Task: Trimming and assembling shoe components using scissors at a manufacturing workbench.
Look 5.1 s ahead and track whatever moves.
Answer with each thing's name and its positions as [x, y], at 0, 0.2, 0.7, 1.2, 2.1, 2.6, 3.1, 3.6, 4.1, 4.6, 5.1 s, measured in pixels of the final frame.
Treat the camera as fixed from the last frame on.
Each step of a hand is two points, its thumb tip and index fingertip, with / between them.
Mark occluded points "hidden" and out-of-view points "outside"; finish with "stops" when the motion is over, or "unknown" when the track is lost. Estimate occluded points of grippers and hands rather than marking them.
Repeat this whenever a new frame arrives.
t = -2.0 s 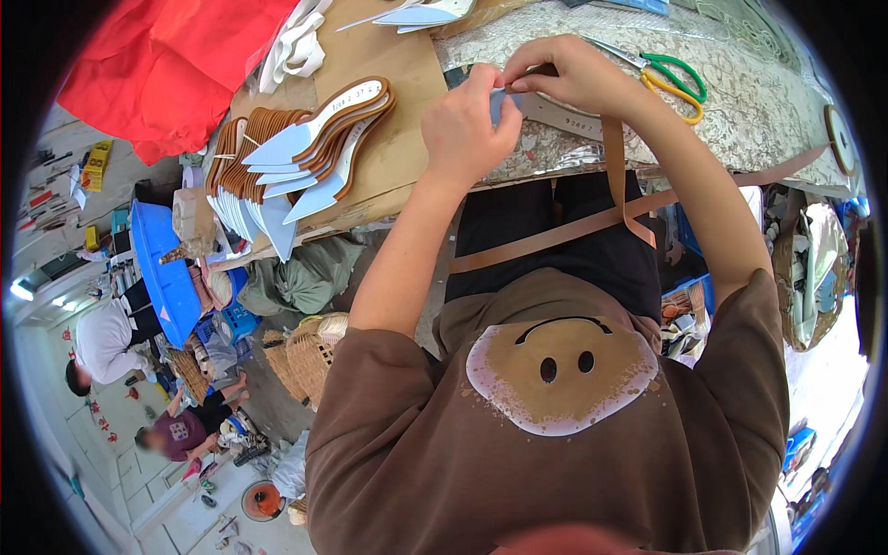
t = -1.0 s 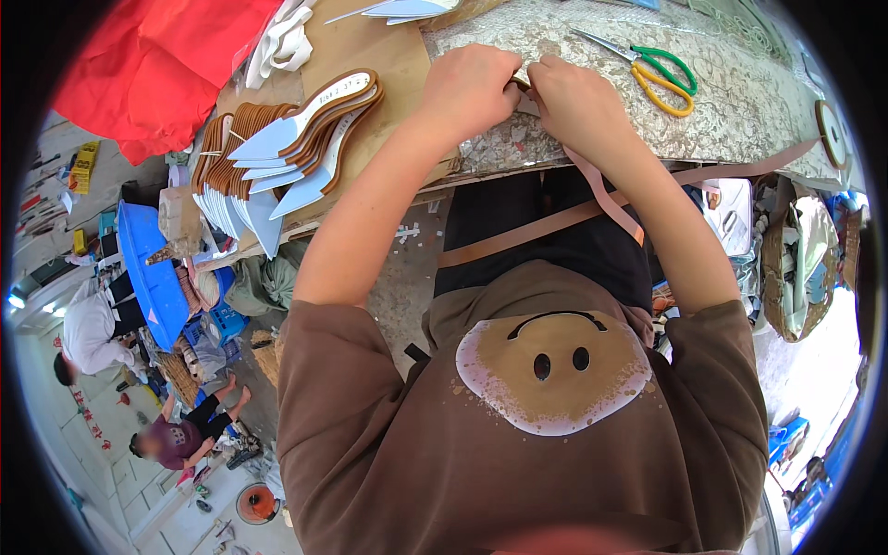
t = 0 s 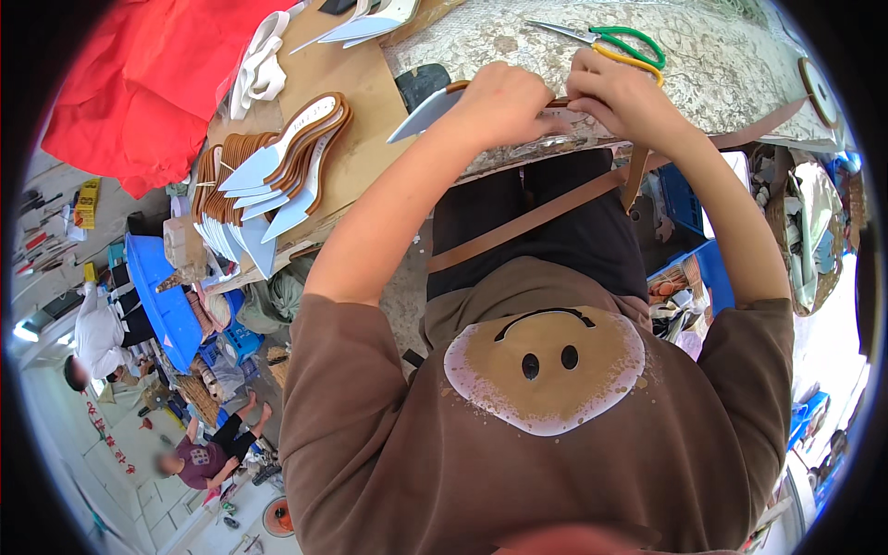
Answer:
green and yellow scissors: [608, 44] [608, 44] [608, 44] [608, 44] [608, 44] [608, 44] [608, 44] [608, 44] [608, 44] [591, 70] [518, 222]
long brown edging strip: [599, 186] [611, 184] [588, 198] [607, 195] [634, 180] [666, 171] [643, 174] [655, 176] [713, 169] [655, 177] [606, 189]
white and blue insole: [479, 108] [481, 128] [478, 178] [445, 203] [436, 220] [419, 249] [414, 267] [451, 230] [435, 233] [413, 198] [434, 243]
left hand: [553, 116]/[538, 106] [563, 141]/[536, 127] [486, 190]/[467, 185] [410, 172]/[417, 147] [487, 208]/[483, 192] [474, 219]/[460, 201] [476, 228]/[456, 210] [515, 210]/[513, 196] [474, 250]/[488, 238] [417, 163]/[424, 166] [450, 192]/[421, 177]
right hand: [574, 103]/[586, 89] [587, 112]/[621, 114] [564, 141]/[567, 143] [452, 178]/[464, 168] [513, 180]/[509, 185] [522, 181]/[505, 168] [516, 211]/[501, 200] [507, 200]/[514, 197] [555, 158]/[550, 144] [611, 82]/[609, 60] [513, 273]/[505, 191]

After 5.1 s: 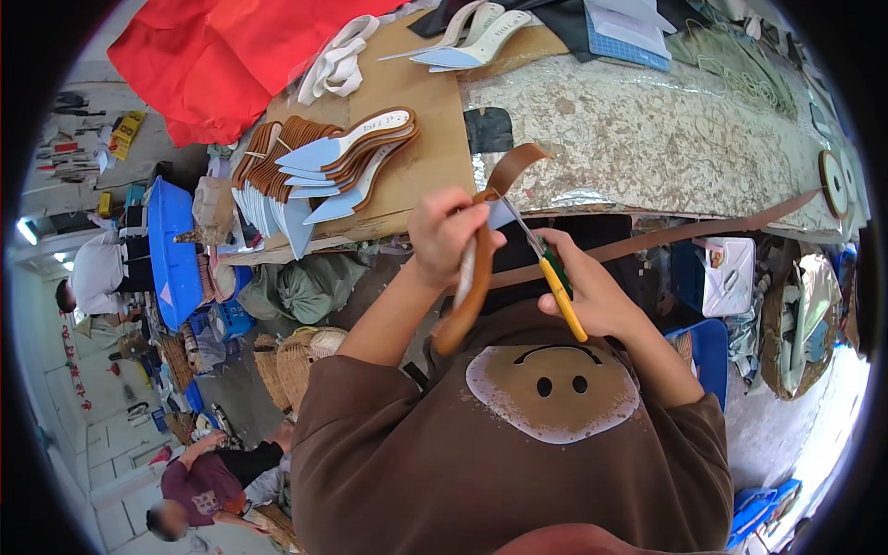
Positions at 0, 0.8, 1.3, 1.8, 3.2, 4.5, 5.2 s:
green and yellow scissors: [547, 264] [648, 128] [664, 134] stops
long brown edging strip: [631, 246] [615, 250] [615, 250] [615, 250] [615, 250] [615, 250] [603, 258]
white and blue insole: [472, 264] [485, 263] [468, 248] [324, 146] [320, 164] stops
white and blue insole: hidden hidden hidden hidden [406, 26] [518, 155] [530, 143]
short brown strip offcut: hidden hidden hidden [500, 258] [500, 258] [500, 258] [477, 260]
left hand: [502, 221]/[484, 202] [517, 246]/[509, 240] [424, 220]/[481, 230] [398, 98]/[375, 87] outside [527, 191]/[537, 134] [453, 307]/[443, 303]
right hand: [534, 306]/[541, 234] [645, 160]/[652, 139] [506, 265]/[520, 269] [639, 180]/[647, 186] [646, 154]/[660, 127] [587, 57]/[593, 39] [491, 261]/[492, 252]

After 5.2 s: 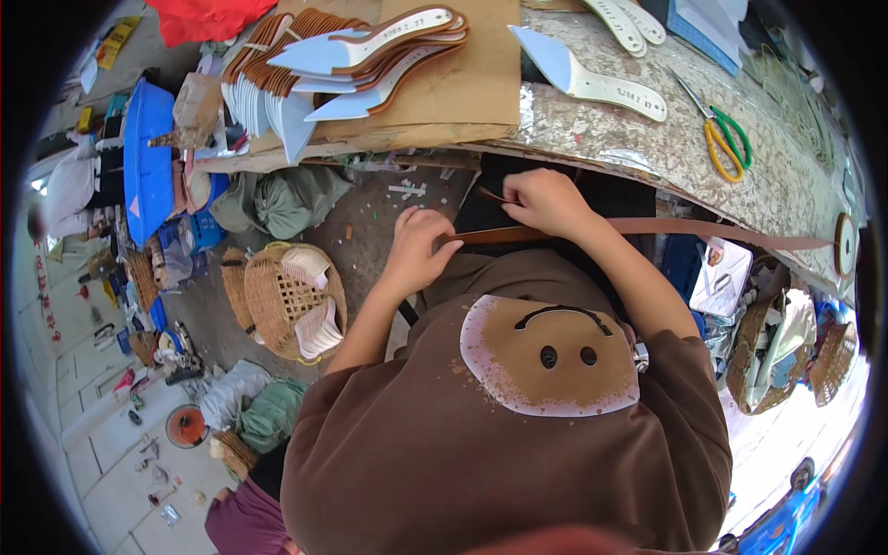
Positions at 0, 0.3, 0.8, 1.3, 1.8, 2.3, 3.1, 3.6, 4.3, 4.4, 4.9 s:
long brown edging strip: [624, 225] [612, 212] [651, 237] [583, 245] [583, 245] [583, 245] [583, 245] [583, 245] [583, 245] [583, 245] [676, 235]
left hand: [458, 242]/[448, 235] [475, 228]/[466, 221] [530, 222]/[529, 236] [441, 382]/[472, 349] [439, 370]/[448, 355] [467, 344]/[454, 333] [457, 334]/[456, 328] [472, 339]/[455, 334] [463, 342]/[448, 333] [460, 322]/[440, 309] [493, 223]/[498, 203]
right hand: [509, 200]/[511, 189] [464, 198]/[462, 185] [563, 205]/[550, 191] [521, 297]/[509, 285] [478, 322]/[461, 315] [464, 323]/[482, 318] [469, 305]/[478, 308] [473, 305]/[483, 305] [470, 301]/[480, 295] [487, 273]/[494, 265] [713, 218]/[709, 212]

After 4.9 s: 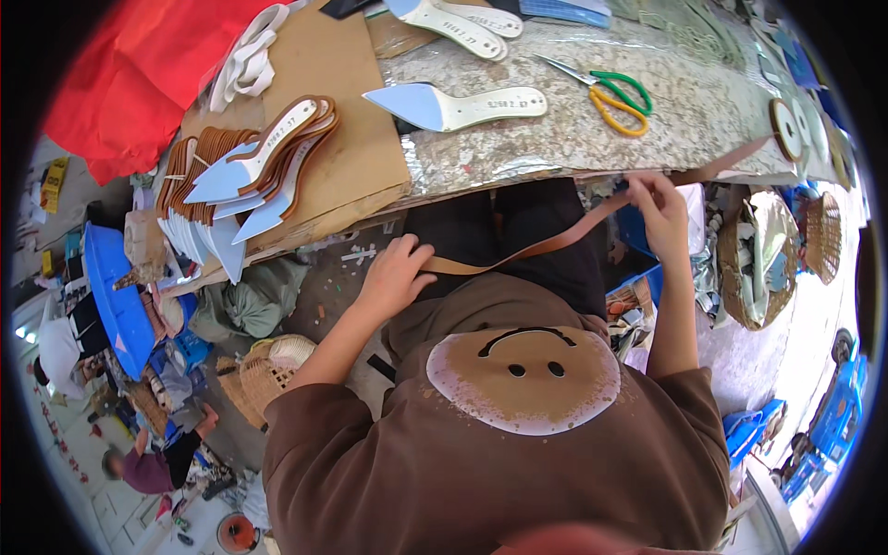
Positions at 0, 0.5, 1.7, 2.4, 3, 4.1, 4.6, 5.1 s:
green and yellow scissors: [606, 94] [606, 94] [602, 110] [545, 260] [630, 84] stops
long brown edging strip: [597, 216] [573, 212] [550, 234] [571, 225] [575, 222] [581, 218] [570, 222] [561, 184]
white and blue insole: [458, 108] [458, 108] [458, 108] [458, 108] [458, 108] [454, 115] [476, 136] [477, 137]
left hand: [430, 273]/[427, 254] [440, 246]/[432, 249] [456, 197]/[460, 199] [482, 238]/[485, 245] [533, 287]/[532, 277] [431, 104]/[422, 93] [437, 138]/[434, 94] [440, 130]/[438, 96]
right hand: [630, 182]/[625, 177] [471, 244]/[487, 234] [613, 138]/[609, 96] [543, 300]/[539, 246] [560, 158]/[565, 140] [466, 221]/[467, 226] [468, 100]/[456, 84] [464, 114]/[454, 106]

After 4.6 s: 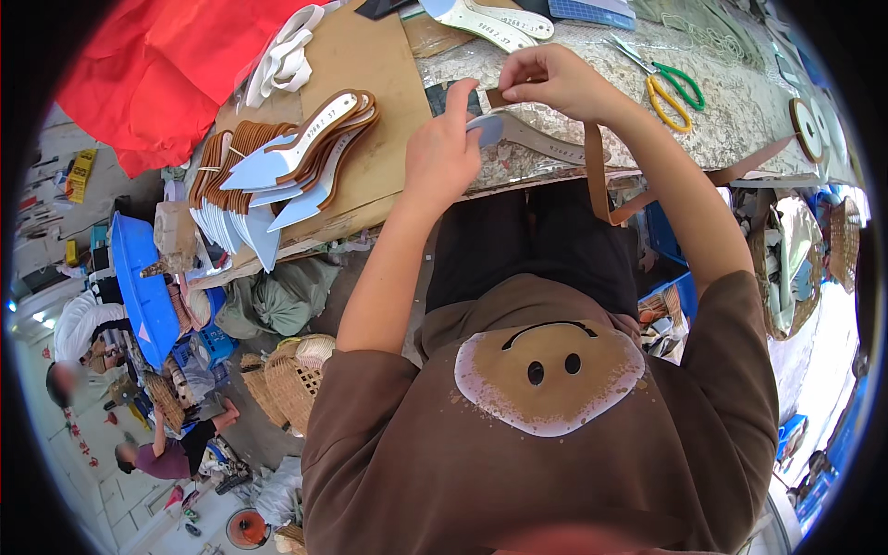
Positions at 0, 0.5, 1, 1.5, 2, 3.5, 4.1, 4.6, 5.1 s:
long brown edging strip: [608, 215] [600, 178] [598, 168] [604, 170] [660, 181] [572, 185] [638, 168] [647, 207] [658, 217]
white and blue insole: [513, 132] [514, 132] [517, 134] [516, 134] [516, 129] [480, 204] [496, 211] [501, 218] [462, 260]
left hand: [476, 132]/[473, 89] [478, 125]/[477, 91] [493, 121]/[484, 125] [495, 109]/[489, 109] [508, 109]/[524, 110] [499, 209]/[478, 202] [493, 135]/[503, 135] [502, 165]/[503, 162] [511, 214]/[497, 197]
right hand: [506, 95]/[494, 80] [503, 109]/[493, 101] [518, 112]/[519, 108] [519, 117]/[527, 116] [541, 119]/[545, 113] [580, 177]/[580, 171] [514, 159]/[521, 147] [535, 213]/[546, 205] [537, 219]/[527, 200]

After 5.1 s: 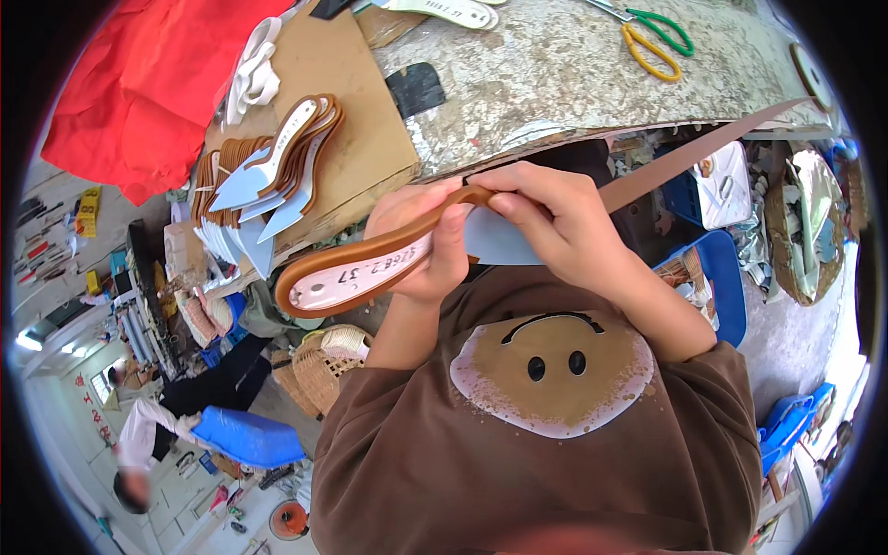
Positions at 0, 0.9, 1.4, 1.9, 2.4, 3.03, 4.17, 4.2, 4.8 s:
green and yellow scissors: [641, 31] [636, 31] [601, 121] [521, 250] [535, 233] [641, 42] stops
long brown edging strip: [638, 183] [579, 218] [534, 202] [568, 186] [591, 179] [580, 179] stops
white and blue insole: [423, 253] [338, 311] [353, 210] [426, 242] [465, 277] [419, 199] [278, 148] [275, 147] hidden
pair of white and blue insoles: [447, 10] [447, 10] [447, 10] [447, 10] [447, 10] [447, 10] outside outside [365, 27]
left hand: [460, 201]/[441, 186] [330, 293]/[365, 303] [355, 179]/[374, 177] [467, 228]/[413, 192] [505, 256]/[468, 210] [383, 171]/[415, 171] [321, 125]/[281, 105] [322, 131]/[285, 110] [342, 79]/[317, 50]
right hand: [496, 200]/[484, 181] [649, 50]/[650, 23] [590, 136]/[581, 67] [516, 300]/[513, 222] [521, 269]/[521, 216] [522, 194]/[499, 176] [446, 30]/outside [441, 31]/[459, 2] [416, 96]/[432, 78]

